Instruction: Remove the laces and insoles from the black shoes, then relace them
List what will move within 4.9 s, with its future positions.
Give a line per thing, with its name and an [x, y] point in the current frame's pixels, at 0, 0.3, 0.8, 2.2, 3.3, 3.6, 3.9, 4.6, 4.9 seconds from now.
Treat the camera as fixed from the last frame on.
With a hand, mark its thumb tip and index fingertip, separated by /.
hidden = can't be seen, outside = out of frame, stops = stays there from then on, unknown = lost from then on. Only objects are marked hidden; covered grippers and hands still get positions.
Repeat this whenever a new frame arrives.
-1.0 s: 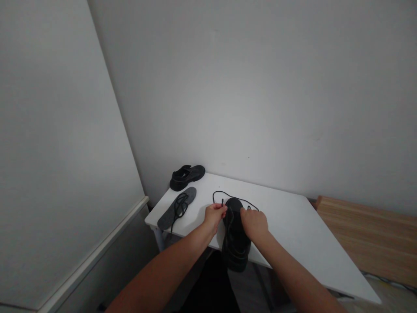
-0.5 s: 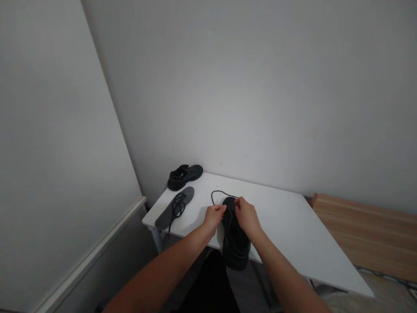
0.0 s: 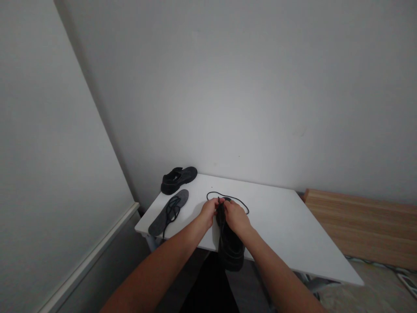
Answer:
black shoelace: [225, 197] [233, 194] [253, 208] [288, 213] [230, 218] [233, 218] [232, 215] [240, 202] [242, 210]
left hand: [219, 203]/[225, 200] [230, 192]/[239, 197] [226, 210]/[229, 216] [236, 205]/[230, 197] [226, 229]/[228, 212] [227, 229]/[228, 212] [226, 225]/[228, 214] [238, 210]/[242, 213] [237, 204]/[238, 204]
right hand: [228, 208]/[224, 208] [242, 201]/[239, 202] [287, 210]/[289, 209] [362, 201]/[361, 195] [233, 226]/[235, 213] [243, 232]/[238, 218] [238, 214]/[238, 216] [241, 190]/[239, 202] [239, 209]/[241, 218]

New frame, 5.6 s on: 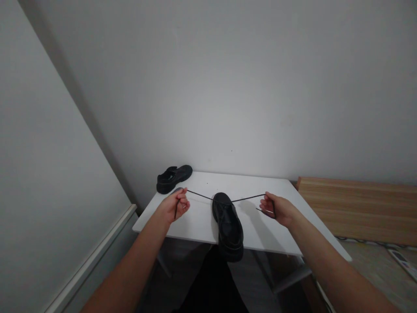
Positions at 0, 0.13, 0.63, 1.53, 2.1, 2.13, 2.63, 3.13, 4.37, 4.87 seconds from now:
black shoelace: [229, 203] [226, 202] [226, 203] [228, 205] [222, 206] [222, 206] [220, 207] [221, 207] [207, 212] [208, 217]
left hand: [183, 190]/[186, 190] [163, 197]/[165, 195] unknown
right hand: [264, 194]/[266, 198] [278, 199]/[281, 203] unknown

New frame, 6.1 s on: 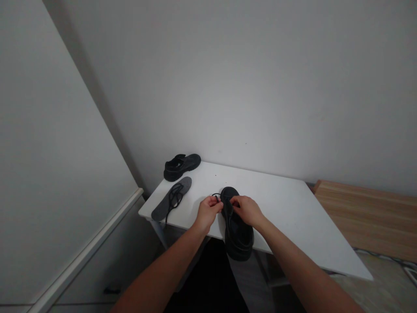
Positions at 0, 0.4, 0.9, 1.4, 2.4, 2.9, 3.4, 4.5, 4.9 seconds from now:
black shoe: [237, 223] [237, 223] [237, 225] [239, 224] [224, 222] hidden hidden [241, 219] [246, 233]
black shoelace: [222, 201] [225, 200] [227, 200] [243, 196] [253, 192] [261, 200] [260, 191] [245, 181] [251, 183]
left hand: [224, 204]/[221, 201] [228, 201]/[224, 199] [229, 200]/[224, 201] [237, 222]/[226, 202] [218, 210]/[226, 199] unknown
right hand: [234, 208]/[230, 207] [234, 206]/[231, 203] [236, 204]/[232, 205] [247, 187]/[245, 190] [271, 173]/[281, 174] [274, 187]/[281, 193] [269, 169]/[282, 177] [249, 148]/[251, 153] [253, 154]/[259, 159]

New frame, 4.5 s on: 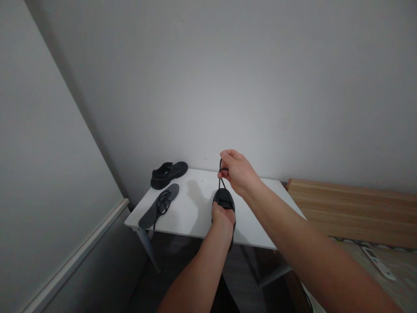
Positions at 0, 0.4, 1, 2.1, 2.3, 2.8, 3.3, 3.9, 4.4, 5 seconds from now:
black shoelace: [222, 180] [227, 182] [227, 196] [221, 202] [223, 202] [226, 202] [227, 203] [225, 201] stops
left hand: [219, 198]/[222, 192] [230, 186]/[229, 183] [200, 189]/[202, 187] [211, 201]/[212, 201] [214, 203]/[215, 203] [215, 203]/[218, 204] [218, 204]/[219, 204] [217, 207]/[218, 197] [216, 210]/[220, 198] [213, 208]/[220, 203]
right hand: [223, 153]/[225, 157] [227, 158]/[231, 162] [268, 176]/[272, 178] [234, 208]/[235, 209] [235, 208]/[236, 210] [239, 207]/[237, 208] [240, 207]/[236, 207] [231, 206]/[231, 203] [233, 210]/[228, 207] [232, 207]/[228, 206]

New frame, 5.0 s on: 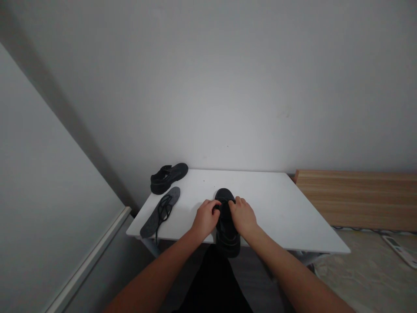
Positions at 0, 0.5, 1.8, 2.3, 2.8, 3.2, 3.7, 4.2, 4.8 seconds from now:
black shoelace: [225, 204] [226, 204] [228, 199] [226, 207] [235, 208] [233, 212] [234, 204] [233, 194] [232, 188]
left hand: [215, 211]/[222, 205] [219, 206]/[223, 210] [222, 204]/[227, 207] unknown
right hand: [235, 207]/[231, 207] [235, 208]/[230, 209] [231, 190]/[227, 190] [236, 204]/[231, 206] [255, 196]/[253, 199] [242, 220]/[243, 223] [241, 191]/[242, 199] [235, 177]/[236, 183] [238, 170]/[241, 175]

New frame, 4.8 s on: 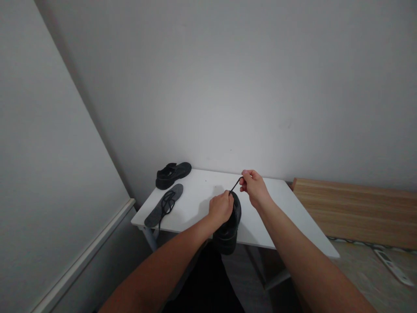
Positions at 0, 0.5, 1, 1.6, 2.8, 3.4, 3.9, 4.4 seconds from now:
black shoelace: [235, 187] [236, 193] [233, 203] [232, 204] [229, 205] [234, 205] stops
left hand: [233, 196]/[230, 198] [231, 194]/[233, 198] [231, 202]/[235, 201] [225, 198]/[226, 200] [215, 204]/[218, 205] [227, 200]/[230, 201] [231, 208]/[231, 209] [232, 207]/[229, 209]
right hand: [242, 171]/[243, 175] [259, 176]/[258, 182] [236, 198]/[230, 197] [249, 202]/[249, 208] [242, 204]/[243, 210] [240, 205]/[241, 211] [233, 202]/[231, 202] [235, 205]/[232, 204]

